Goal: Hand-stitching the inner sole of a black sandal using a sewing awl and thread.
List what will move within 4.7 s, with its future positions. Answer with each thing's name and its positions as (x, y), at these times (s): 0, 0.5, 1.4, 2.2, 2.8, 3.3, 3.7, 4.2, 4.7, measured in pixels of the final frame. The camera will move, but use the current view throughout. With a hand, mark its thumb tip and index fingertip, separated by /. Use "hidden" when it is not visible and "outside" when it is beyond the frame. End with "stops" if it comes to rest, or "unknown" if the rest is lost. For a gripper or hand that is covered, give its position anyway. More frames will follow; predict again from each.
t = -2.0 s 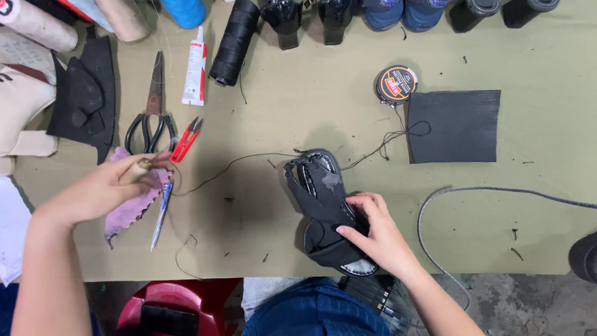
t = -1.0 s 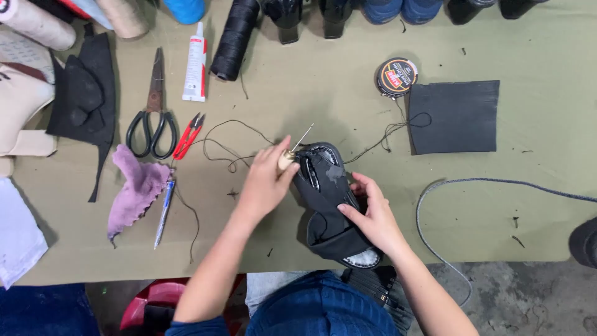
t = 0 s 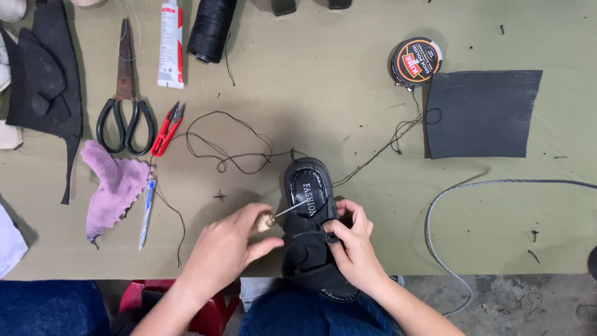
black sandal: (315, 229) (312, 226) (309, 223) (309, 214) (308, 210) (309, 209) (308, 207) (308, 206) (314, 202)
wooden-handled sewing awl: (267, 220) (288, 212) (288, 212) (287, 205) (283, 211) (285, 212) (286, 210) (288, 209) (281, 211)
left hand: (279, 244)/(267, 214) (284, 221)/(271, 217) (287, 223)/(273, 210) (289, 212)/(269, 220) (286, 219)/(267, 225) (289, 219)/(271, 225) (289, 215)/(272, 224) (291, 216)/(275, 225) (285, 215)/(278, 222)
right hand: (337, 241)/(325, 234) (335, 237)/(323, 238) (335, 235)/(319, 232) (333, 228)/(320, 226) (333, 228)/(320, 227) (335, 226)/(322, 228) (335, 224)/(322, 228) (335, 225)/(322, 228) (345, 227)/(338, 223)

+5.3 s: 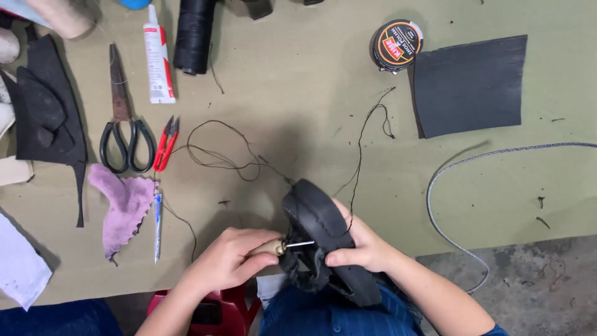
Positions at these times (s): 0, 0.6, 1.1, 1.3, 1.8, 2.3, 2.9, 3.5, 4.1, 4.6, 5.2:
black sandal: (326, 245) (333, 263) (330, 263) (330, 258) (331, 249) (334, 241) (334, 238) (334, 240) (332, 236) (333, 234) (326, 236)
wooden-handled sewing awl: (278, 246) (283, 258) (279, 260) (274, 250) (282, 238) (293, 225) (295, 224) (295, 226) (295, 224) (298, 219) (290, 215)
left hand: (276, 257)/(283, 242) (279, 269)/(287, 255) (277, 265)/(285, 266) (274, 261)/(278, 241) (283, 249)/(289, 231) (293, 231)/(292, 214) (297, 233)/(297, 220) (298, 237)/(301, 222) (297, 229)/(299, 232) (300, 227)/(302, 222) (292, 222)/(298, 215)
right hand: (328, 259)/(313, 199) (335, 272)/(324, 239) (329, 269)/(317, 237) (319, 258)/(311, 230) (324, 249)/(311, 229) (335, 242)/(319, 239) (334, 244)/(317, 242) (333, 246)/(320, 246) (331, 243)/(330, 245) (330, 240)/(328, 243) (302, 235)/(295, 216)

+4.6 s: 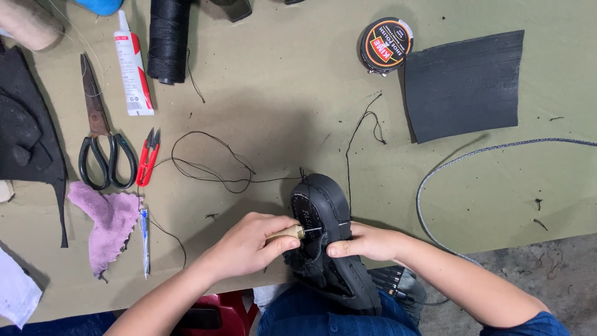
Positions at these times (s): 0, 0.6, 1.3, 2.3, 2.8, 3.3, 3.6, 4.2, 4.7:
black sandal: (331, 245) (324, 247) (308, 241) (314, 236) (311, 236) (310, 237) (308, 237) (307, 236) (326, 202)
wooden-handled sewing awl: (296, 231) (287, 229) (269, 212) (273, 201) (272, 201) (272, 201) (270, 201) (270, 201) (286, 189)
black stitching thread: (212, 163) (212, 163) (212, 163) (327, 133) (319, 162) (320, 168) (319, 174) (326, 172) (331, 151)
left hand: (297, 240)/(300, 234) (289, 236)/(295, 228) (271, 220)/(276, 217) (275, 210)/(278, 207) (274, 211)/(277, 208) (274, 210)/(277, 209) (273, 210)/(276, 209) (272, 210)/(275, 208) (285, 198)/(292, 196)
right hand: (328, 252)/(327, 254) (300, 249)/(292, 228) (324, 218)/(314, 201) (330, 89)/(325, 99) (312, 184)/(308, 181) (318, 204)/(316, 194) (315, 208)/(313, 205) (321, 204)/(322, 200) (326, 170)/(316, 170)

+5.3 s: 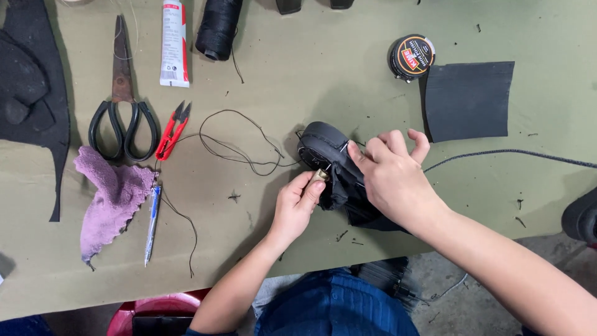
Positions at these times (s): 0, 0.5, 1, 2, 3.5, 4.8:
black sandal: (359, 182) (367, 181) (367, 181) (365, 182) (366, 180) (370, 191)
wooden-handled sewing awl: (319, 176) (319, 175) (317, 181) (312, 196) (303, 208) (301, 219)
black stitching thread: (354, 143) (241, 145) stops
left hand: (320, 182)/(324, 182) (319, 180)/(325, 180) (317, 186)/(326, 185) (310, 202)/(320, 199) (302, 216)/(307, 211) (301, 228)/(301, 214)
right hand: (372, 166)/(354, 151) (341, 180)/(353, 143) (340, 178)/(349, 147) (339, 180)/(345, 152) (344, 179)/(349, 151) (354, 198)/(356, 171)

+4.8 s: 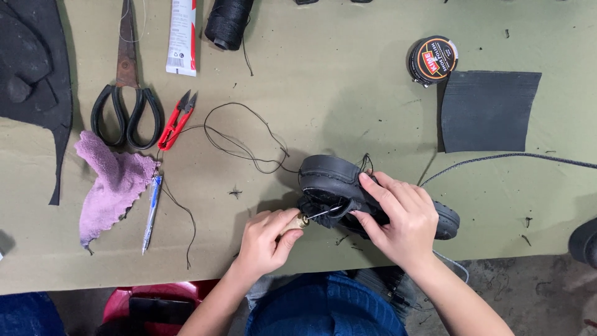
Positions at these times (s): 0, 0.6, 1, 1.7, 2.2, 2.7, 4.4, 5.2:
black sandal: (373, 201) (375, 201) (375, 200) (376, 199) (378, 195) (382, 193) (391, 198) (380, 204)
wooden-handled sewing awl: (300, 220) (297, 221) (294, 232) (282, 214) (346, 248) (304, 225) hidden (302, 146)
black stitching thread: (244, 140) (244, 140) (244, 140) (244, 140) (244, 140) (248, 142) hidden (254, 202)
left hand: (299, 230)/(301, 216) (299, 229)/(299, 215) (294, 234)/(301, 229) (295, 219)/(289, 208) (357, 260)/(356, 224) (319, 232)/(297, 232) unknown
right hand: (356, 205)/(361, 179) (357, 207)/(362, 181) (361, 206)/(360, 177) (381, 210)/(366, 175) (356, 210)/(367, 164) (367, 197)/(373, 161) (374, 197)/(386, 161) (373, 188)/(377, 170)

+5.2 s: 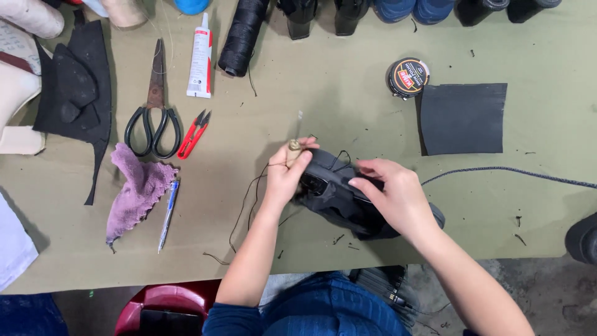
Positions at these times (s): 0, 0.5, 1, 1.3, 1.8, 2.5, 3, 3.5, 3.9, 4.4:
black sandal: (364, 196) (350, 199) (349, 202) (348, 201) (351, 201) (360, 198) (359, 197) (358, 188) (356, 186) (354, 189)
wooden-handled sewing awl: (294, 148) (301, 164) (300, 171) (303, 167) (301, 171) (300, 171) (305, 174) (301, 258) (311, 186) (318, 201)
black stitching thread: (254, 201) (249, 183) (249, 181) (247, 179) (358, 165) (385, 160) (250, 199) (250, 199) (246, 202) (254, 205)
left hand: (310, 153)/(311, 140) (318, 177)/(318, 161) (319, 184)/(320, 167) (319, 183)/(322, 159) (315, 185)/(322, 160) (314, 183)/(320, 163) (320, 178)/(312, 148) (304, 259)/(308, 248) (312, 194)/(310, 161) (327, 204)/(327, 188)
right hand: (355, 181)/(359, 166) (357, 172)/(356, 168) (354, 177)/(356, 182) (351, 178)/(357, 191) (470, 154)/(452, 164) (506, 128)/(520, 138) (348, 180)/(348, 166) (355, 163)/(358, 161) (359, 163)/(361, 161) (353, 171)/(362, 181)

